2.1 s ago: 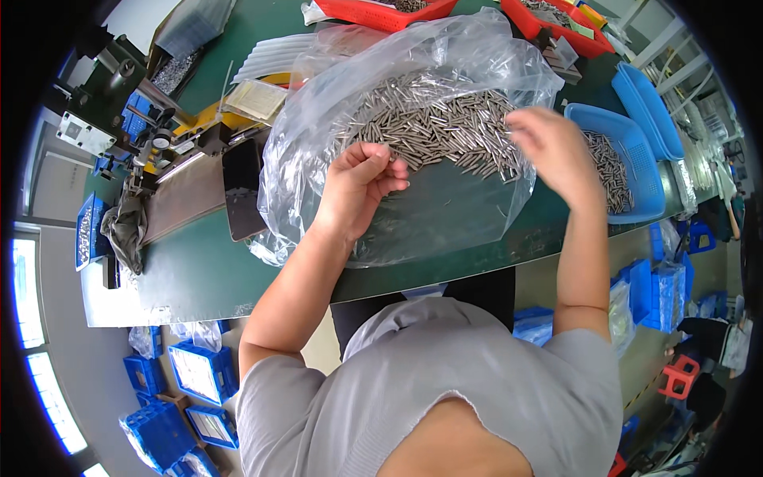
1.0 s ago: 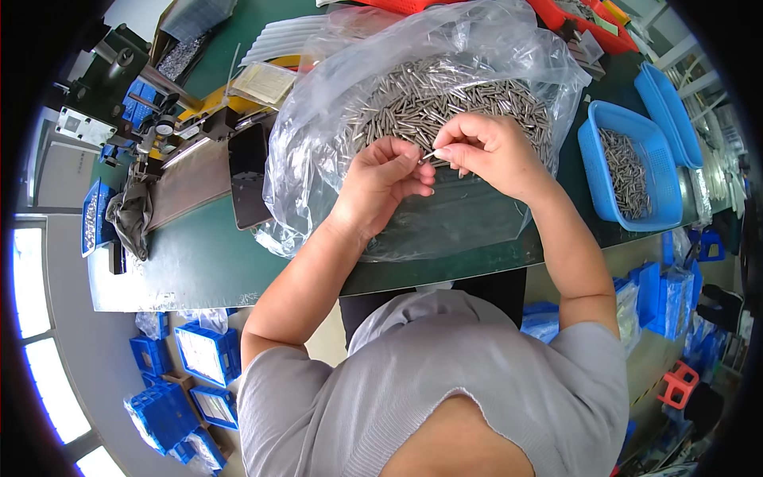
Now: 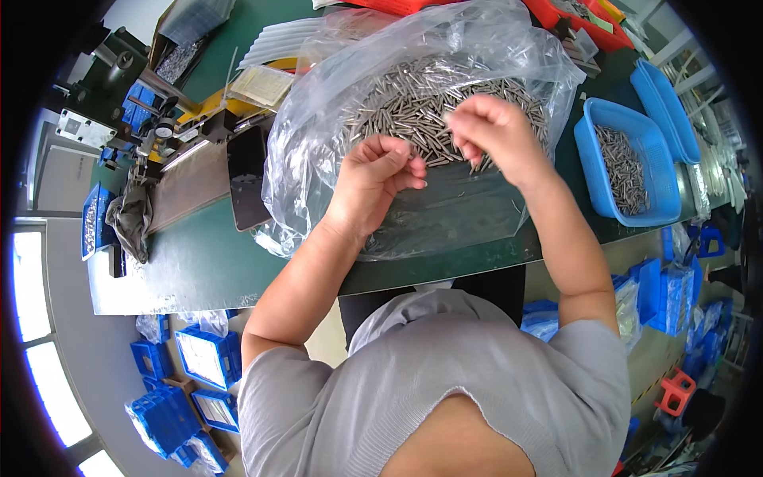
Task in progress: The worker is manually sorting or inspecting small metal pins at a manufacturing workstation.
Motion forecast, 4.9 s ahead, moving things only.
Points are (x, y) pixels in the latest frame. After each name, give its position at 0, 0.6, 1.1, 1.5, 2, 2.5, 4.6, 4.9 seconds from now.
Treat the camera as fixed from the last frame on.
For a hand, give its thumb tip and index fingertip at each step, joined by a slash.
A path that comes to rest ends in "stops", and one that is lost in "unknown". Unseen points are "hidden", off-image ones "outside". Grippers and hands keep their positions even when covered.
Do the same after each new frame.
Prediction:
small metal gauge piece: (412, 151) (409, 151) (416, 161) (420, 164) (397, 145) (409, 152) (406, 153) (417, 160)
left hand: (402, 146)/(410, 150) (398, 144)/(406, 149) (409, 148)/(416, 156) (413, 151)/(418, 159) (388, 140)/(395, 144) (399, 143)/(407, 149) (399, 144)/(406, 149) (409, 147)/(417, 155)
right hand: (452, 117)/(452, 129) (446, 155)/(452, 147) (438, 151)/(443, 153) (427, 158)/(432, 159) (438, 157)/(439, 149) (444, 131)/(442, 130) (447, 148)/(451, 144) (447, 161)/(445, 164)

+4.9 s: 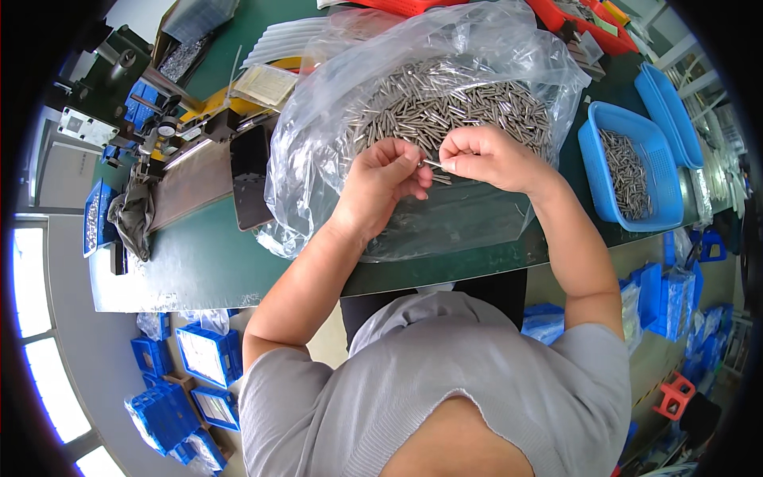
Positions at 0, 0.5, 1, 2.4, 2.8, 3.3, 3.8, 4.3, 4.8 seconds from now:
small metal gauge piece: (421, 162) (431, 166) (412, 152) (424, 162) (421, 155) (409, 151) (407, 149) (416, 157) (425, 165)
small steel pin: (434, 163) (433, 164) (487, 131) hidden hidden hidden hidden hidden hidden
left hand: (414, 148)/(421, 157) (422, 153)/(427, 161) (404, 143)/(410, 149) (416, 150)/(425, 158) (410, 149)/(418, 154) (402, 141)/(406, 147) (400, 140)/(404, 146) (410, 146)/(416, 154) (421, 154)/(423, 161)
right hand: (451, 164)/(449, 166) (439, 159)/(441, 165) (475, 117)/(473, 119) (434, 155)/(435, 160) (439, 138)/(443, 143) (453, 184)/(456, 170) (460, 161)/(461, 152) (452, 156)/(455, 150) (447, 164)/(452, 159)

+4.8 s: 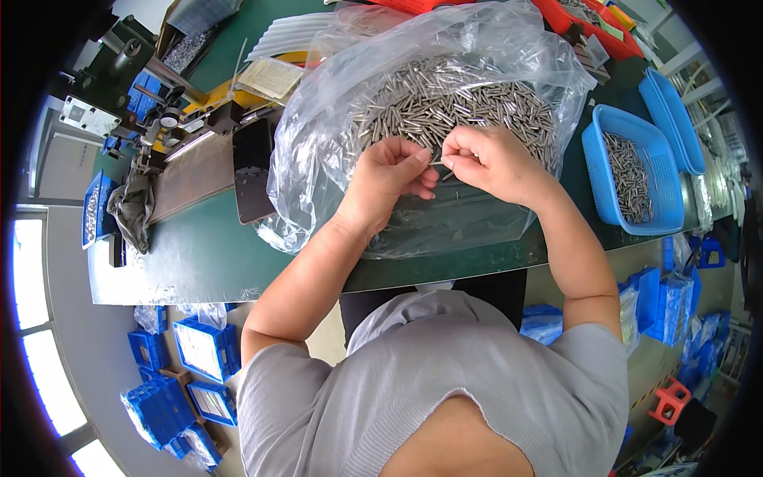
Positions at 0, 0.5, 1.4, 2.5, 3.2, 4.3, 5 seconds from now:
small metal gauge piece: (429, 162) (427, 157) (425, 162) (418, 153) (403, 138) (420, 157) (396, 138)
left hand: (426, 151)/(427, 159) (412, 146)/(422, 152) (418, 147)/(425, 155) (413, 143)/(419, 149) (392, 131)/(399, 133) (411, 144)/(422, 151) (386, 130)/(394, 134)
right hand: (451, 162)/(456, 157) (448, 139)/(449, 142) (452, 151)/(456, 149) (627, 130)/(631, 131) (445, 170)/(445, 168) (442, 153)/(441, 149) (449, 134)/(444, 136)

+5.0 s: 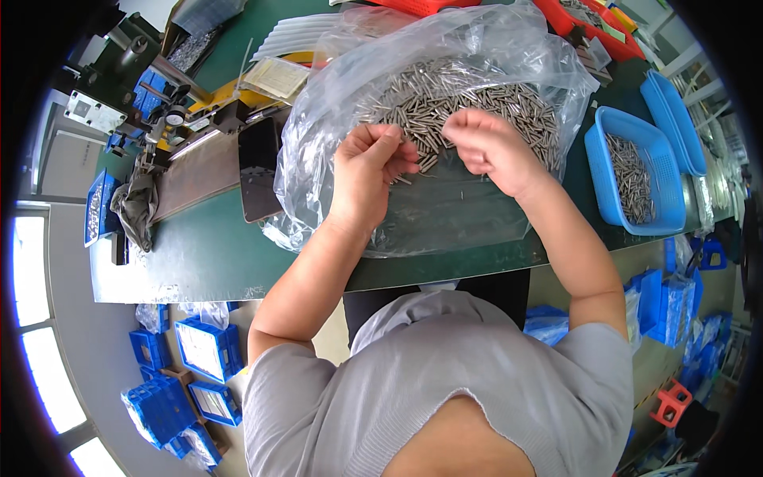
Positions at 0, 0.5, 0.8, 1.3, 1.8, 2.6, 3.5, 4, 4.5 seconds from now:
small metal gauge piece: (402, 137) (407, 140) (421, 149) (430, 158) (420, 148) (427, 159) (392, 132) (408, 140) (430, 158)
small steel pin: hidden hidden (449, 149) (433, 154) hidden hidden hidden hidden hidden
left hand: (393, 130)/(401, 134) (398, 132)/(404, 135) (412, 139)/(418, 145) (422, 147)/(432, 153) (411, 141)/(420, 144) (420, 147)/(427, 153) (383, 125)/(391, 128) (396, 132)/(406, 135) (421, 146)/(430, 150)
right hand: (454, 134)/(450, 136) (440, 176)/(447, 170) (454, 139)/(455, 139) (443, 147)/(444, 148) (480, 107)/(475, 108) (450, 146)/(455, 146) (438, 155)/(436, 153) (446, 142)/(446, 141) (447, 132)/(441, 135)

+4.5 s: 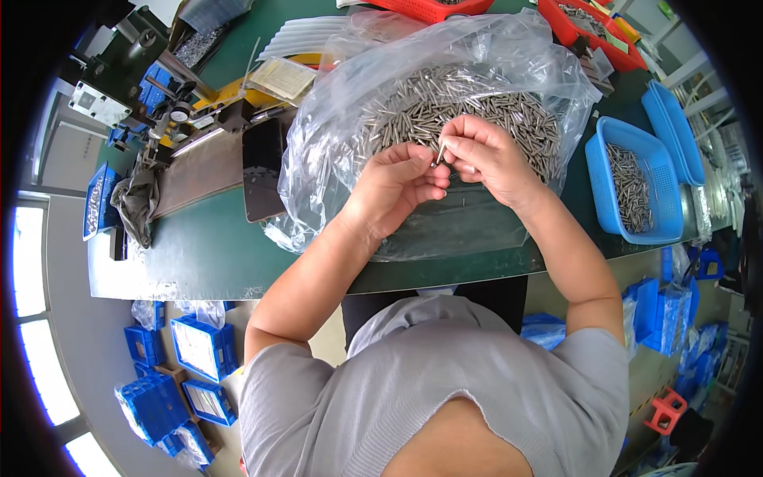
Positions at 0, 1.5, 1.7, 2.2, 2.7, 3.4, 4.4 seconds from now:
small metal gauge piece: (433, 165) (394, 136) (388, 132) (405, 141) (436, 164) (435, 160) (407, 142)
small steel pin: (440, 154) (480, 143) hidden hidden hidden hidden hidden
left hand: (424, 152)/(433, 156) (388, 130)/(394, 133) (379, 125)/(386, 127) (393, 133)/(404, 135) (428, 155)/(435, 157) (426, 151)/(437, 154) (400, 134)/(407, 139)
right hand: (451, 139)/(445, 142) (469, 115)/(468, 129) (422, 158)/(423, 157) (438, 163)/(443, 158) (448, 132)/(441, 134) (443, 150)/(441, 151) (538, 172)/(534, 153)

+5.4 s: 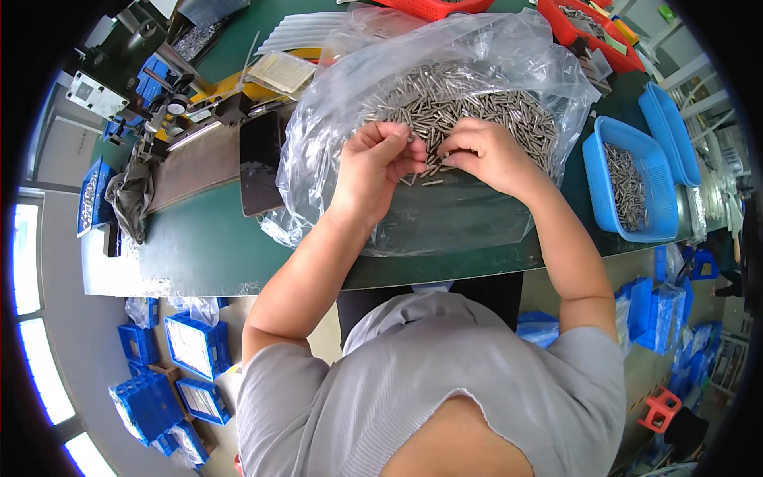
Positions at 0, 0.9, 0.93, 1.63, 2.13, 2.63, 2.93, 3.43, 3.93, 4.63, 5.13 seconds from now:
small metal gauge piece: (410, 137) hidden hidden hidden hidden (433, 160) (434, 161) (429, 153) (409, 139) (430, 160) (432, 164)
left hand: (401, 128)/(407, 134) (428, 151)/(434, 157) (429, 153)/(434, 158) (401, 133)/(407, 135) (403, 134)/(410, 136) (424, 146)/(433, 154) (425, 146)/(432, 153) (418, 143)/(424, 146) (401, 128)/(404, 135) (425, 146)/(429, 154) (428, 151)/(433, 159)
right hand: (452, 159)/(446, 149) (441, 166)/(450, 173) (439, 169)/(449, 177) (477, 113)/(463, 118) (456, 169)/(459, 167) (452, 145)/(448, 144) (447, 147)/(444, 148) (452, 129)/(450, 131) (440, 174)/(443, 164) (454, 159)/(458, 160) (441, 160)/(446, 163)

